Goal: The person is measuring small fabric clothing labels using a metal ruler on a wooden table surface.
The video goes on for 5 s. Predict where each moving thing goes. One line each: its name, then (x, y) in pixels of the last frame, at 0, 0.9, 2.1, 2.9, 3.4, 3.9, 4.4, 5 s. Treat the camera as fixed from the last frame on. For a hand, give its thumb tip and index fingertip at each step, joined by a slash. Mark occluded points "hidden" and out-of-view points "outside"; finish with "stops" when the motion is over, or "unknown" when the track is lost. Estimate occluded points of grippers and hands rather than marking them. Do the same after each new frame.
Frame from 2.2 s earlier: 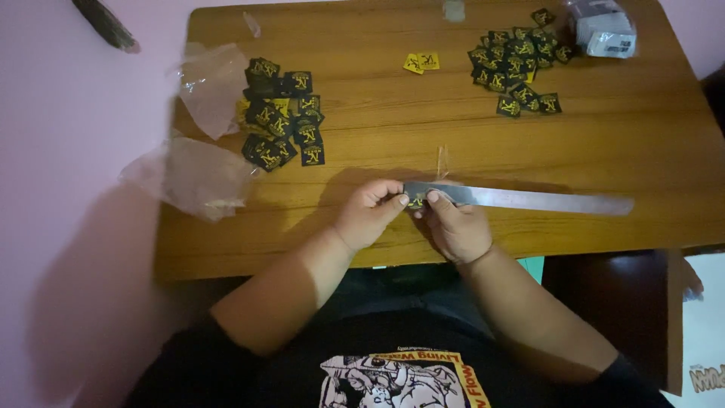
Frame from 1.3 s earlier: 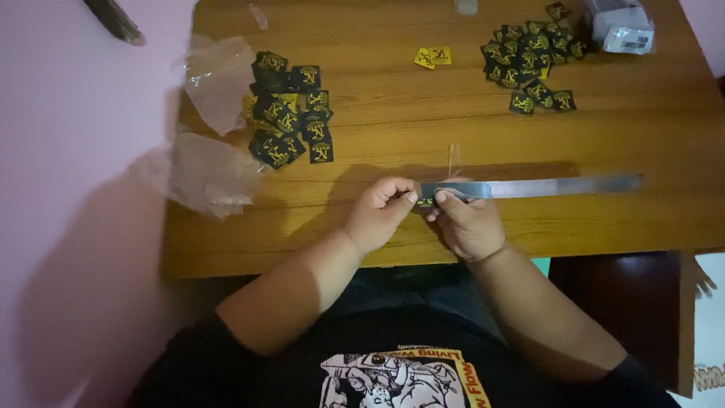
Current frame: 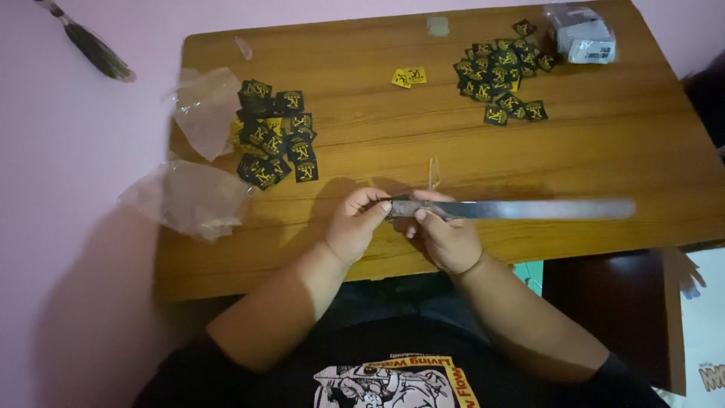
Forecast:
metal ruler: (512, 210) (504, 198) (623, 120) (527, 165) (517, 157) (502, 152) (501, 153) (521, 158)
black and yellow fabric label: (402, 210) (407, 212) (511, 106) stops
black and yellow fabric label: hidden hidden hidden hidden hidden (291, 143) (339, 122) (372, 121)
left hand: (391, 206)/(392, 197) (395, 211)/(397, 197) (396, 208)/(402, 204) (398, 221)/(402, 211) (298, 156)/(293, 134) (296, 146)/(289, 136) (339, 128)/(338, 139) (370, 126)/(367, 131)
right hand: (412, 215)/(412, 192) (410, 215)/(414, 204) (540, 113)/(542, 106) (455, 186)/(455, 176) (464, 189)/(461, 181) (464, 183)/(458, 176) (463, 184)/(459, 174) (453, 176)/(452, 161)

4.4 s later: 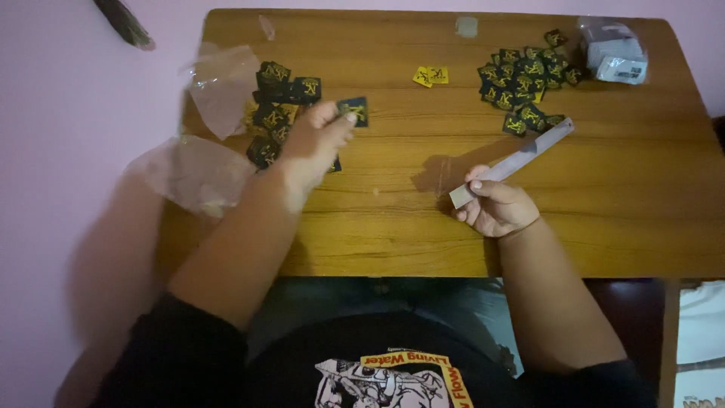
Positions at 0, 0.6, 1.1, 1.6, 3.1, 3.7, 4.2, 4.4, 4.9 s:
metal ruler: (514, 162) (534, 169) (509, 114) (516, 120) (518, 115) (536, 108) (525, 119) stops
black and yellow fabric label: (353, 112) (387, 115) (400, 125) (411, 133) stops
left hand: (353, 118)/(351, 129) (385, 120)/(381, 124) (391, 128)/(392, 129) (400, 137)/(405, 135) (405, 129)/(406, 122) (406, 137)/(408, 130) (406, 133)/(403, 140) (411, 135)/(408, 136) (408, 141)/(404, 137)
right hand: (472, 189)/(469, 178) (462, 180)/(463, 164) (423, 121)/(429, 103) (426, 129)/(425, 128) (426, 123)/(428, 130) (417, 128)/(419, 131) (424, 129)/(422, 127) (420, 129)/(420, 127) (425, 125)/(422, 124)

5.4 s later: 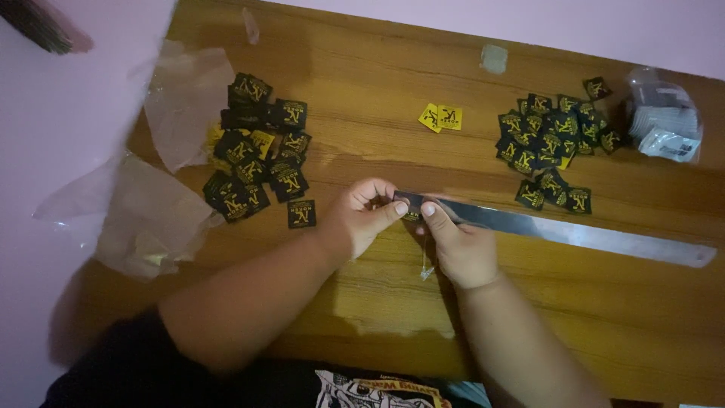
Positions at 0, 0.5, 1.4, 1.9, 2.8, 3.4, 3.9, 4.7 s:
right hand: (420, 203)/(419, 196) (414, 211)/(414, 203) (427, 202)/(427, 199) (430, 213)/(432, 208) (420, 211)/(423, 203) (430, 203)/(437, 181) (429, 208)/(433, 190) (422, 210)/(432, 187)

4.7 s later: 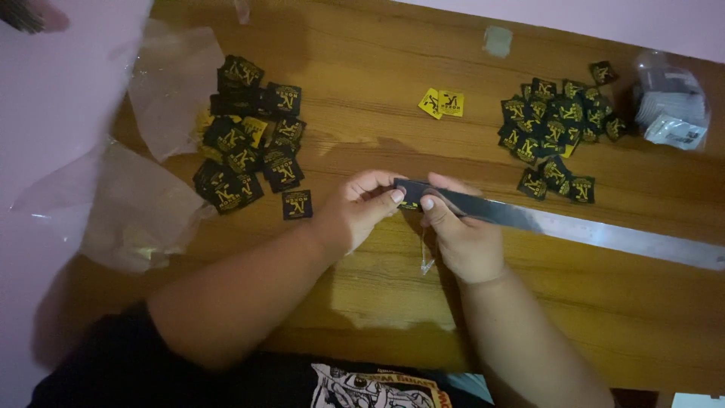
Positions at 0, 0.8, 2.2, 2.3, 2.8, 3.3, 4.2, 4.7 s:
metal ruler: (564, 227) (553, 216) (637, 187) (633, 190) (572, 189) (588, 190) (588, 201) (558, 200)
black and yellow fabric label: (297, 204) (297, 204) (302, 204) (301, 207) (372, 191) (423, 196) (428, 195) (420, 188)
left hand: (400, 196)/(405, 186) (404, 197)/(406, 183) (299, 211)/(297, 191) (297, 213)/(296, 203) (368, 203)/(366, 179) (409, 198)/(412, 189) (412, 195)/(414, 185) (404, 183)/(408, 181)
right hand: (425, 201)/(434, 177) (425, 199)/(431, 184) (556, 151)/(558, 145) (552, 153)/(551, 148) (493, 190)/(477, 178) (450, 197)/(444, 182) (453, 187)/(444, 190) (438, 199)/(436, 187)

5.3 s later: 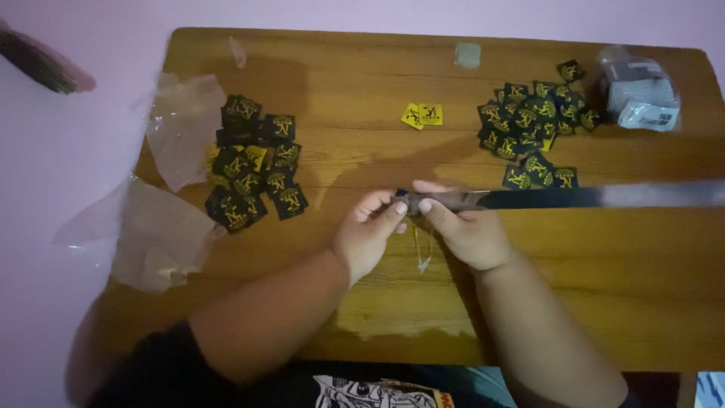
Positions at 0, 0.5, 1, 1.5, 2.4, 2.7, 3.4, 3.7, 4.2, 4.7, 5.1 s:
metal ruler: (569, 198) (564, 199) (567, 196) (557, 188) (565, 190) (557, 201) (562, 201) (563, 200) (558, 195) (548, 192) (553, 191)
right hand: (424, 201)/(418, 186) (426, 202)/(422, 194) (428, 199)/(425, 194) (414, 203)/(414, 193) (423, 204)/(418, 188) (429, 190)/(430, 201) (427, 200)/(428, 190) (430, 199)/(425, 192) stops

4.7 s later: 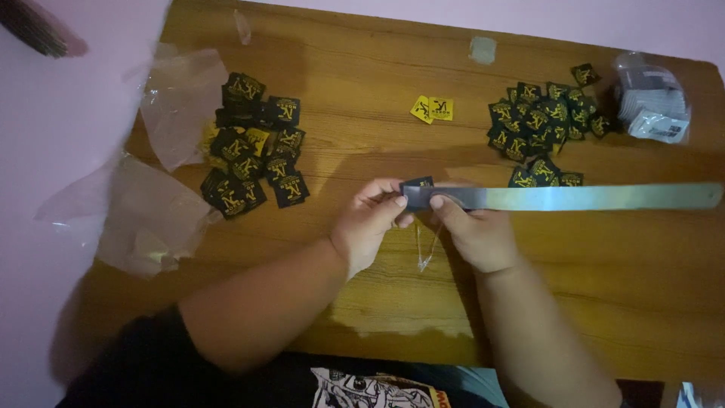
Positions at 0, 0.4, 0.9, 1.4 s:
left hand: (406, 201)/(407, 188) (399, 192)/(406, 188) (403, 195)/(403, 185) (395, 191)/(405, 193)

